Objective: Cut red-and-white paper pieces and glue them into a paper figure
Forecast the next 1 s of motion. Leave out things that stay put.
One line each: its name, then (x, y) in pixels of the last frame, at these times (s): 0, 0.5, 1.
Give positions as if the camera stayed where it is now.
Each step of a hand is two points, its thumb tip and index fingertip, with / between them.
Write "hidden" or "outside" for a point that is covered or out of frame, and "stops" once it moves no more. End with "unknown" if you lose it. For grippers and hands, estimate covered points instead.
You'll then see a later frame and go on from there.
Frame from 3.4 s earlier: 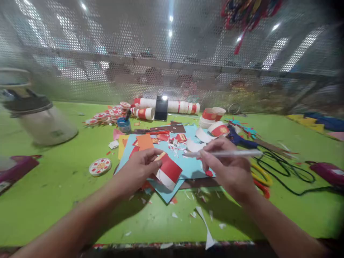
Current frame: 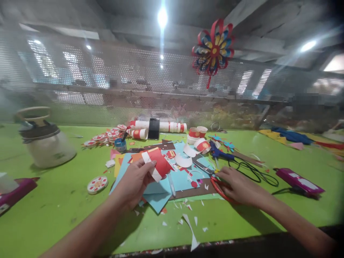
red-and-white paper cup piece: (157, 163) (154, 157) (155, 155)
left hand: (161, 160)/(162, 162) (158, 154)/(160, 154) (158, 149)/(163, 148)
right hand: (222, 184)/(215, 180) (224, 180)/(216, 172) (206, 182)/(198, 176)

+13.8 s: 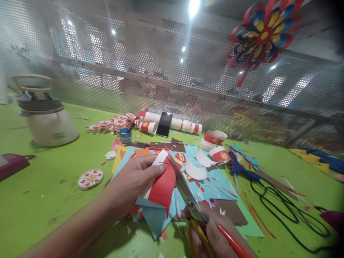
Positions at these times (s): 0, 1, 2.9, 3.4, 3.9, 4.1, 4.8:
red-and-white paper cup piece: (160, 183) (158, 184) (152, 188) (151, 186) (167, 168) (168, 167) (167, 174)
scissors with red and yellow handles: (197, 214) (196, 214) hidden (195, 219) (203, 208) (202, 210) (200, 210)
left hand: (173, 167)/(175, 170) (172, 167)/(174, 174) (168, 172)/(160, 181) (167, 172)/(160, 177) (174, 167)/(174, 162) (172, 164)/(167, 167) (176, 171)/(169, 170)
right hand: (196, 213)/(180, 225) (203, 218)/(180, 230) unknown

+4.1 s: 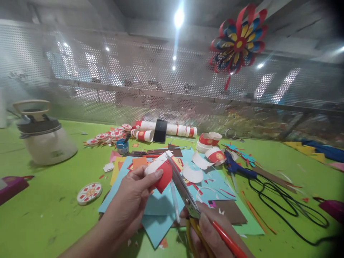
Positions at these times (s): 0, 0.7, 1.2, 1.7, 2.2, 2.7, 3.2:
red-and-white paper cup piece: (160, 173) (160, 180) (160, 180) (159, 181) (158, 181) (156, 181) (155, 182)
left hand: (164, 170)/(159, 173) (167, 176)/(162, 175) (168, 174)/(164, 174) (167, 175)/(163, 175) (166, 175)/(162, 175) (166, 177)/(160, 177) (164, 177)/(160, 173)
right hand: (199, 207)/(182, 224) (195, 210)/(177, 221) (191, 192)/(182, 224) (194, 193)/(179, 223) (201, 213)/(178, 223) (195, 207)/(178, 224) (195, 213)/(177, 225)

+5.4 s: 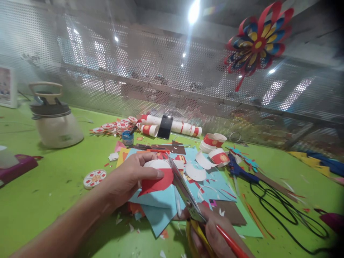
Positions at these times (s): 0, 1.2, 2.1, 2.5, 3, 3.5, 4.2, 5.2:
red-and-white paper cup piece: (157, 176) (156, 176) (155, 178) (152, 179) (153, 177) (167, 164) (162, 169) (159, 169)
scissors with red and yellow handles: hidden (196, 214) (196, 217) (196, 218) (196, 216) (201, 206) (197, 208) (196, 212)
left hand: (169, 176)/(166, 169) (167, 175)/(163, 167) (163, 177)/(163, 170) (161, 180)/(162, 171) (161, 173)/(161, 165) (168, 160)/(172, 162) (169, 163)/(173, 170) (167, 165)/(167, 170)

